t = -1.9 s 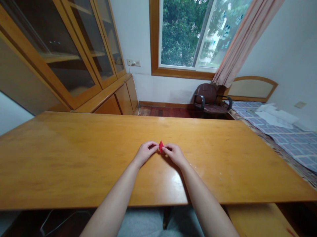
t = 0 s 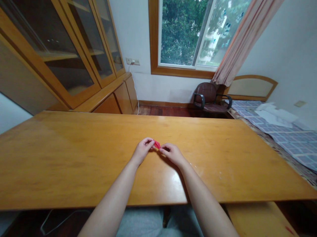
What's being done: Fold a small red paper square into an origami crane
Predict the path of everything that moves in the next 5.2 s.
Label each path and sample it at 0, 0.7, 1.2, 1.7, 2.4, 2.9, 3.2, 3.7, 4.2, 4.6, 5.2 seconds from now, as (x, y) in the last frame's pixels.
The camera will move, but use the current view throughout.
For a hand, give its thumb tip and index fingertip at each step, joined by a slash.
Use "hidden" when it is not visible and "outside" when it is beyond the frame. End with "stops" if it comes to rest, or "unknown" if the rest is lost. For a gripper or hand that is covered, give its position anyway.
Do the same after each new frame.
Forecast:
folded red origami paper: (157, 145) (158, 147) (158, 150) (159, 149) (159, 152) (158, 145) stops
left hand: (154, 142)/(154, 143) (157, 145)/(157, 146) (159, 147)/(158, 149) (158, 147)/(157, 150) (159, 148)/(158, 151) (156, 144)/(155, 147) (157, 145)/(157, 148) (157, 146)/(156, 148) (158, 146)/(159, 146) stops
right hand: (160, 150)/(159, 151) (162, 150)/(160, 152) (160, 149)/(159, 151) (162, 146)/(161, 149) (162, 146)/(163, 143) (160, 149)/(160, 144) (160, 149)/(159, 146) stops

